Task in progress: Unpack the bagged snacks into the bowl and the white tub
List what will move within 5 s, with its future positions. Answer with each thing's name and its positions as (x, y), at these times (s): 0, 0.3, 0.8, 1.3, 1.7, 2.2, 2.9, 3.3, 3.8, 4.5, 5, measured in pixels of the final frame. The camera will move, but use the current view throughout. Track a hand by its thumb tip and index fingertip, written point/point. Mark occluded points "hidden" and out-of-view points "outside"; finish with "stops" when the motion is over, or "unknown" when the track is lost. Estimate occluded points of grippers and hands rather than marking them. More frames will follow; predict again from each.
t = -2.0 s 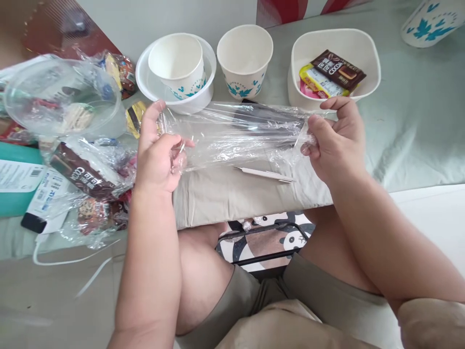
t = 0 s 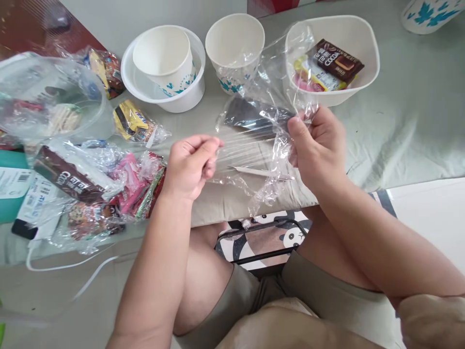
clear plastic wrap: (265, 126) (255, 121) (256, 132) (248, 138) (245, 146) (244, 149) (242, 144) (254, 169) (243, 144) (246, 130) (247, 140)
left hand: (224, 136)/(220, 148) (236, 141)/(230, 128) (254, 159)/(249, 171) (237, 153)/(225, 164) (226, 144)/(216, 157) (232, 143)/(232, 148) (222, 154)/(219, 144) (242, 171)/(231, 150) (220, 135)/(203, 135) (210, 138)/(208, 160) (236, 157)/(224, 145)
right hand: (286, 120)/(289, 131) (272, 131)/(279, 142) (245, 151)/(272, 157) (252, 137)/(265, 145) (260, 137)/(256, 149) (260, 148)/(254, 130) (261, 149)/(263, 136) (272, 136)/(274, 139) (259, 148)/(271, 117) (267, 135)/(276, 108) (265, 137)/(270, 135)

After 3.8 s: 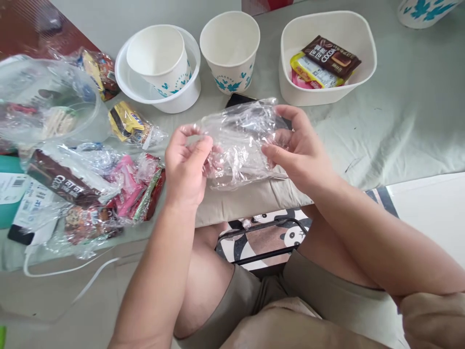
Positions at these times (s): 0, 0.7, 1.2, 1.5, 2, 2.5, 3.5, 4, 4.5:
clear plastic wrap: (240, 143) (243, 129) (244, 139) (241, 138) (239, 171) (243, 161) (263, 130) hidden hidden
left hand: (216, 135)/(199, 135) (206, 137)/(205, 160) (233, 156)/(221, 144) (235, 159)/(227, 145) (196, 148)/(216, 166) (227, 154)/(213, 130) (226, 154)/(227, 160) (228, 158)/(214, 176) (226, 159)/(209, 182)
right hand: (256, 147)/(268, 114) (264, 133)/(273, 105) (261, 135)/(268, 133) (253, 146)/(256, 138) (281, 136)/(261, 165) (248, 175)/(257, 178) (270, 117)/(263, 111) (228, 61)/(225, 64) outside/(107, 104)

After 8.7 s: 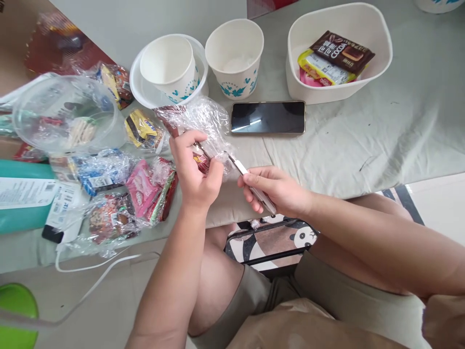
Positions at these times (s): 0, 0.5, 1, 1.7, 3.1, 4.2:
bundle of snack bars: (199, 139) (181, 138) (228, 145) (247, 173) (255, 135) (243, 145)
clear plastic wrap: (204, 138) (186, 138) (233, 148) (245, 196) (258, 131) (225, 141)
white utility knife: (251, 184) (259, 158) (263, 158) stops
right hand: (233, 181)/(241, 189) (260, 165)/(259, 166) (262, 182)/(259, 191) (270, 151)/(272, 155) (260, 180)/(233, 168) (259, 154)/(250, 149)

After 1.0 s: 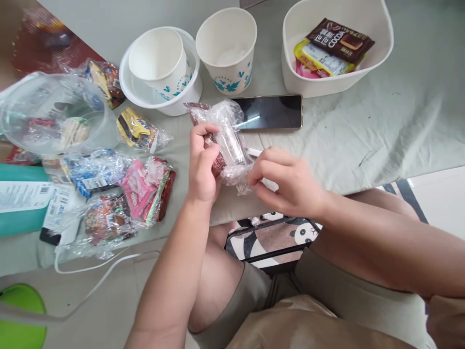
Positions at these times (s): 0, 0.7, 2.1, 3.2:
bundle of snack bars: (222, 142) (241, 171) (249, 132) (237, 142)
clear plastic wrap: (227, 145) (240, 195) (251, 127) (218, 139)
left hand: (221, 139)/(215, 134) (253, 183)/(241, 128) (235, 142)/(229, 146) (182, 128)/(169, 154)
right hand: (257, 180)/(254, 189) (265, 148)/(267, 152) (254, 179)/(227, 166) (253, 151)/(244, 146)

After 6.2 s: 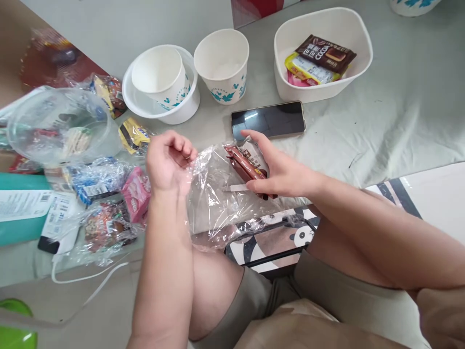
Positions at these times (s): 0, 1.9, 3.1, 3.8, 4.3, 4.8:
bundle of snack bars: hidden outside (320, 28) (316, 38) stops
clear plastic wrap: (214, 194) (165, 191) (183, 192) (192, 178) (220, 161) (212, 155)
left hand: (179, 125)/(182, 149) (109, 131)/(122, 157) (149, 137)/(153, 162) (148, 123)/(160, 155) (178, 129)/(196, 139) (173, 147)/(167, 139)

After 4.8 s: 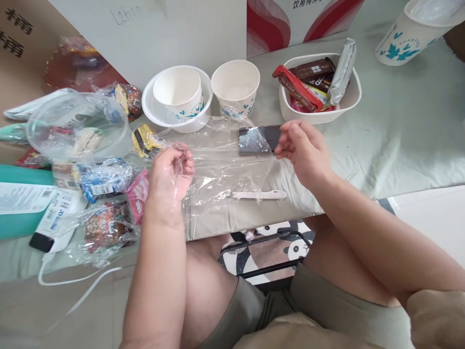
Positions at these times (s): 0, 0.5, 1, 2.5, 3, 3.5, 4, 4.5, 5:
clear plastic wrap: (222, 165) (226, 158) (257, 157) (269, 165) (256, 166) (244, 149) (243, 146) (241, 160) (249, 182)
left hand: (185, 155)/(182, 148) (162, 134)/(168, 125) (264, 171)/(279, 163) (220, 148)/(204, 141) (210, 137)/(201, 136) (209, 149)/(185, 128) (201, 150)/(186, 149) (190, 135)/(172, 143) (235, 164)/(220, 173)
right hand: (283, 123)/(278, 136) (269, 150)/(274, 139) (280, 140)/(289, 132) (297, 135)/(306, 128) (301, 131)/(306, 125) (289, 145)/(298, 115) (297, 137)/(308, 148) (288, 153)/(290, 133) (264, 190)/(255, 151)

